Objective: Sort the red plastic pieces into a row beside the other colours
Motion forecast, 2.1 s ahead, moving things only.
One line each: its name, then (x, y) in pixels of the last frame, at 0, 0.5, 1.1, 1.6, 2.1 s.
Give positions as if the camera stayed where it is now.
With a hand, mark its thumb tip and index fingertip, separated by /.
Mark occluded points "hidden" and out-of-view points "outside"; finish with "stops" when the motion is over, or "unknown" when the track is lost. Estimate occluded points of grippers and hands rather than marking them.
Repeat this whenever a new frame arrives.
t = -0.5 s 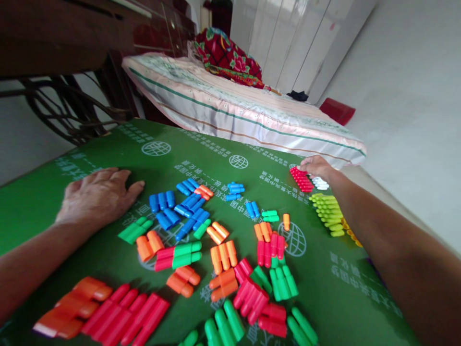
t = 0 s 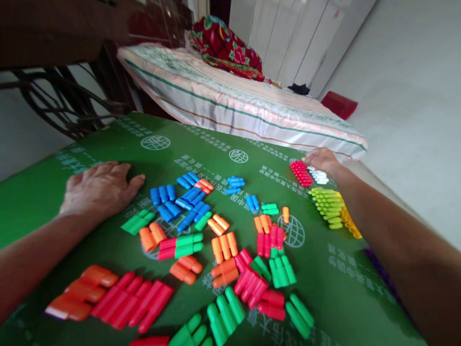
red ribbed plastic piece: (251, 286) (251, 286) (256, 277) (305, 259) (311, 282)
left hand: (142, 174)/(128, 168) (147, 175)/(131, 170) (146, 176)/(131, 171) (145, 175)/(130, 171) (116, 200)/(121, 202)
right hand: (302, 159)/(305, 161) (285, 288)/(274, 284) (262, 294)/(260, 276) (304, 271)/(308, 268) (312, 302)/(310, 293)

